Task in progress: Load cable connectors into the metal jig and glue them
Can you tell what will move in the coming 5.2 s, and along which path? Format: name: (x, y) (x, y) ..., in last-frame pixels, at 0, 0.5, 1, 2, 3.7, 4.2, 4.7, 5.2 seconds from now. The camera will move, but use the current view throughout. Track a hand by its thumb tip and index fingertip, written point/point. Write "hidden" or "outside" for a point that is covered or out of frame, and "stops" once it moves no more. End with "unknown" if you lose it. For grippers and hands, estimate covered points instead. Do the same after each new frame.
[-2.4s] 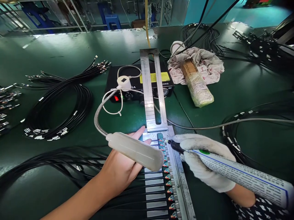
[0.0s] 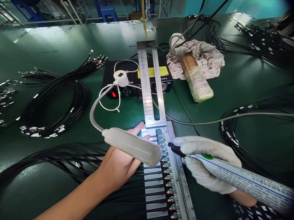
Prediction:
white and blue glue tube with black nozzle: (239, 177) (240, 178) (234, 171) (236, 182) hidden (241, 194) (243, 196) (242, 196)
right hand: (184, 155)/(183, 149) (185, 154)/(183, 150) (183, 151)/(181, 147) (185, 161)/(183, 153) unknown

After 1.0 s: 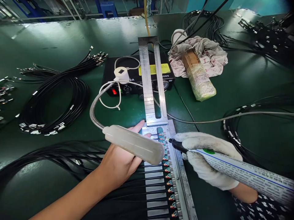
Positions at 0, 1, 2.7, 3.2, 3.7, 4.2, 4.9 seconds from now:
white and blue glue tube with black nozzle: (239, 170) (241, 182) hidden (246, 194) (248, 196) (248, 197) (254, 199)
right hand: (185, 150)/(184, 145) (188, 159)/(185, 151) unknown

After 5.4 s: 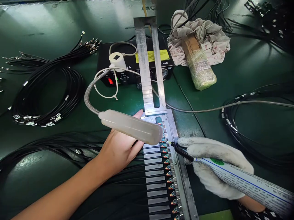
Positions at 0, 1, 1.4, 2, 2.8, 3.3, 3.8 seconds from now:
white and blue glue tube with black nozzle: (241, 179) (243, 182) (240, 179) (242, 185) (245, 192) (245, 192) (241, 185)

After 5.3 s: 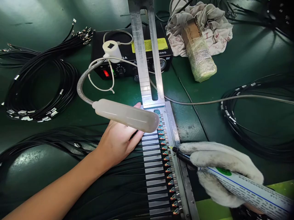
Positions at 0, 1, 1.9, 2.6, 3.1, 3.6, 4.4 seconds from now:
white and blue glue tube with black nozzle: (242, 186) (244, 197) (246, 197) (245, 196) (243, 190) (250, 208) (253, 208)
right hand: (194, 169)/(195, 158) (197, 179)/(197, 167) (198, 178)/(197, 167) (199, 179)/(196, 168) (196, 173)/(196, 161) (200, 186)/(200, 176) (201, 187)/(200, 176)

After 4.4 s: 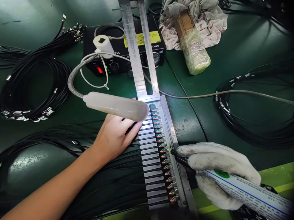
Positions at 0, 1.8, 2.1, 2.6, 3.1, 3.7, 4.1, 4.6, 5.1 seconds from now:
white and blue glue tube with black nozzle: (240, 189) (239, 183) (241, 186) (241, 184) (256, 196) (249, 201) (252, 204) (252, 205) (248, 199)
right hand: (194, 174)/(192, 163) (191, 170)/(191, 158) (194, 173)/(193, 164) (192, 172)/(191, 160) (204, 177)/(205, 165) (194, 179)/(192, 169) (195, 181)/(194, 171) (197, 181)/(195, 173) (194, 178)/(193, 167)

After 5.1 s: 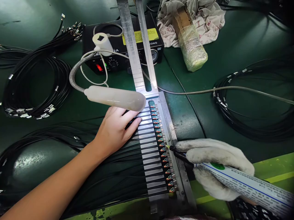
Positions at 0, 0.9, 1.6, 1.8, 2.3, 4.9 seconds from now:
white and blue glue tube with black nozzle: (239, 182) (242, 185) (247, 193) (248, 196) (247, 196) (244, 190)

